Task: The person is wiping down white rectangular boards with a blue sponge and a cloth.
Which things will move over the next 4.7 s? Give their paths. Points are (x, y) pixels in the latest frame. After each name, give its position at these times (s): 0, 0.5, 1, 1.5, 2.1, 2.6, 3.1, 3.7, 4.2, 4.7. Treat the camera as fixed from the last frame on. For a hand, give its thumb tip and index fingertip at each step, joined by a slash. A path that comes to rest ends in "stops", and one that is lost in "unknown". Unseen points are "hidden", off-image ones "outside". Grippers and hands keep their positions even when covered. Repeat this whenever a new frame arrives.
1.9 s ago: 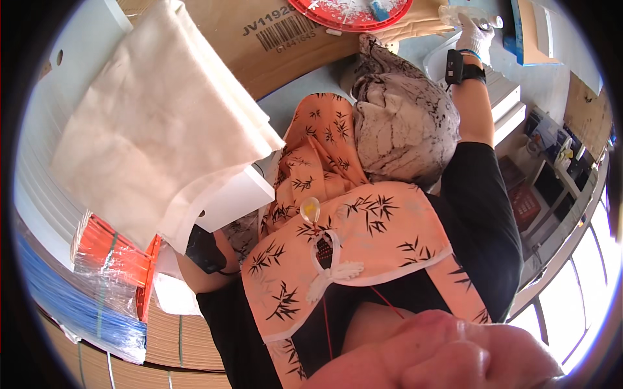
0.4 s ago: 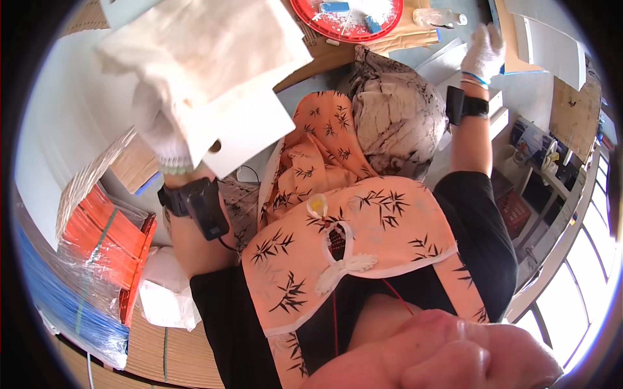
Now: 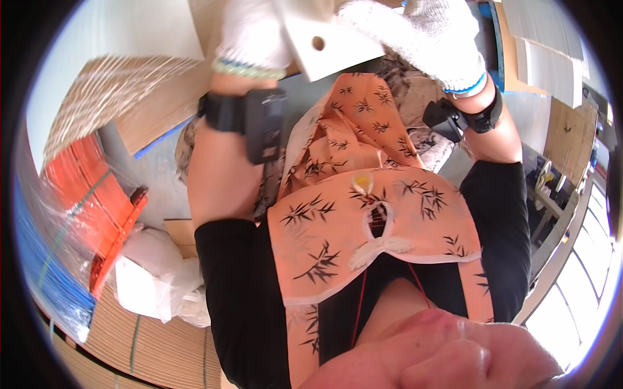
white rectangular board with two holes: (321, 24) (318, 28) outside outside outside (366, 27) (311, 26) (301, 12) (275, 16) (233, 4)
cream cloth: (311, 8) (236, 68) (502, 4) hidden outside outside (315, 107) (354, 162) (349, 57) (241, 50)
left hand: outside outside outside (318, 7)/outside (362, 21)/(385, 4) (367, 60)/(380, 31) outside outside outside outside
right hand: (348, 33)/outside (332, 27)/outside (496, 12)/(496, 0) (379, 34)/outside unknown

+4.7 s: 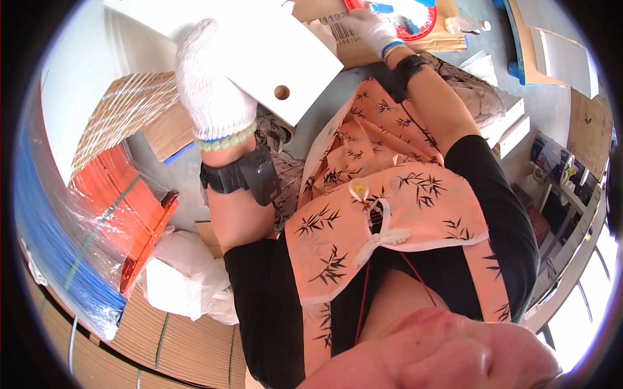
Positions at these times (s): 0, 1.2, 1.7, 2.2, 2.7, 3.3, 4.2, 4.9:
white rectangular board with two holes: (248, 39) (237, 37) (231, 36) (218, 45) (262, 20) (270, 24) (272, 25) outside
worn blue sponge: (412, 26) outside (404, 4) (390, 30) (344, 53) (347, 48) (338, 58) outside
left hand: (196, 22)/outside (123, 54)/outside (88, 81)/outside (92, 79)/outside (161, 61)/(189, 9) (171, 52)/(197, 9) (175, 51)/(200, 10) outside
right hand: (344, 31)/(343, 18) (416, 9)/outside (415, 26)/outside (368, 63)/(393, 14) (331, 103)/(338, 44) (338, 92)/(340, 40) (325, 108)/(328, 47) unknown

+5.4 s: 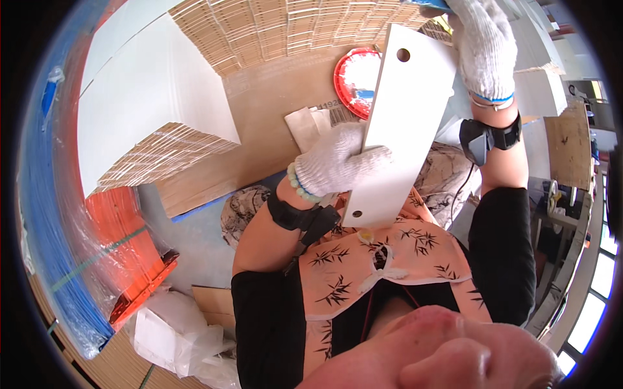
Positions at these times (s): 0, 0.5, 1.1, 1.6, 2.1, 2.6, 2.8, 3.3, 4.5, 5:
white rectangular board with two holes: (401, 126) (405, 135) (407, 136) (405, 136) (407, 137) (407, 139) (410, 138) (392, 134) (377, 129) (391, 136)
worn blue sponge: (430, 4) (420, 20) (417, 28) (414, 30) (407, 32) (412, 31) (413, 31) (417, 30) (420, 32) (424, 38)
left hand: (389, 151)/(396, 141) (391, 161)/(396, 149) (386, 160)/(395, 149) (385, 161)/(395, 149) (387, 161)/(395, 152) (389, 165)/(392, 156) (394, 164)/(395, 156) (397, 134)/(380, 104) (378, 132)/(406, 121) (391, 154)/(411, 134)
right hand: outside outside (442, 16)/(421, 8) (444, 29)/(428, 8) (425, 47)/(425, 35) (427, 30)/(414, 6) (448, 20)/outside (440, 11)/outside (446, 31)/(433, 16) (445, 21)/(428, 15)

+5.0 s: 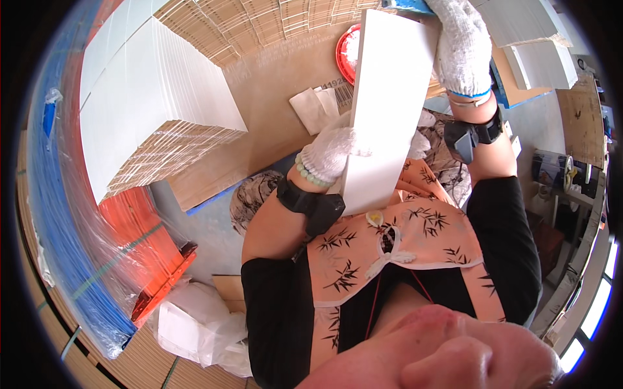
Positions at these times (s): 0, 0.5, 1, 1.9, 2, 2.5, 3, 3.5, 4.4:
white rectangular board with two holes: (387, 112) (391, 112) (390, 112) (391, 112) (391, 112) (387, 114) (388, 114) (387, 114) (300, 98)
worn blue sponge: (411, 5) (409, 10) (410, 14) (426, 13) (447, 16) (451, 28) (449, 32) (456, 29) (401, 93)
left hand: (388, 130)/(409, 108) (382, 139)/(395, 118) (374, 140)/(397, 116) (375, 141)/(392, 121) (366, 130)/(387, 117) (381, 140)/(408, 117) (384, 128)/(421, 118) (384, 117)/(416, 113) (213, 72)/(284, 30)
right hand: outside outside (439, 8)/outside (452, 5)/outside (469, 7)/outside (476, 26)/(465, 21) (475, 38)/(463, 25) (471, 43)/(468, 25) (410, 99)/(407, 88)

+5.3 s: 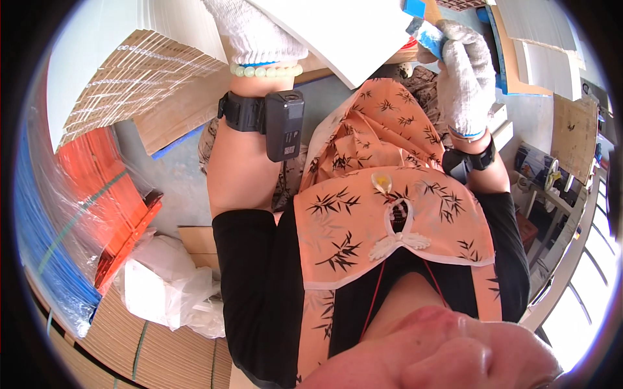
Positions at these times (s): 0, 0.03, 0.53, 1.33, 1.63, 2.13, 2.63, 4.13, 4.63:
white rectangular board with two holes: (326, 24) (326, 24) (328, 27) (331, 34) (333, 36) (334, 32) (332, 29) (343, 15) (343, 14)
worn blue sponge: (428, 37) (428, 36) (425, 42) (426, 46) (423, 46) (435, 46) (408, 32) (403, 33) (409, 29)
right hand: (453, 47)/(443, 29) (451, 48)/(443, 30) (441, 59)/(441, 39) (456, 59)/(455, 39) (448, 62)/(452, 44) (444, 66)/(457, 51) (429, 37)/(441, 32) (427, 30)/(429, 40) (433, 29)/(431, 35)

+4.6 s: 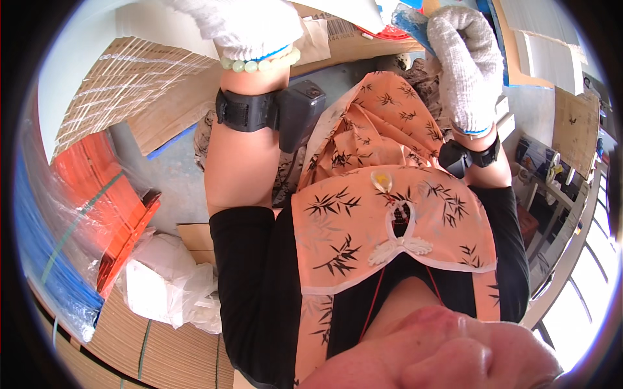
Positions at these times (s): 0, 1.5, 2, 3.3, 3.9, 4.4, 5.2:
white rectangular board with two holes: (341, 8) (302, 25) (306, 47) (339, 4) outside (505, 17) (527, 102)
worn blue sponge: (413, 24) (464, 20) (454, 7) outside stops
left hand: outside outside (277, 16)/(281, 11) outside outside outside (301, 20)/(292, 14)
right hand: (440, 24)/(437, 31) (444, 31)/(446, 26) (429, 18)/(433, 15) (456, 22)/(473, 17) (376, 57)/outside (486, 28)/(505, 21) (510, 99)/(519, 107)

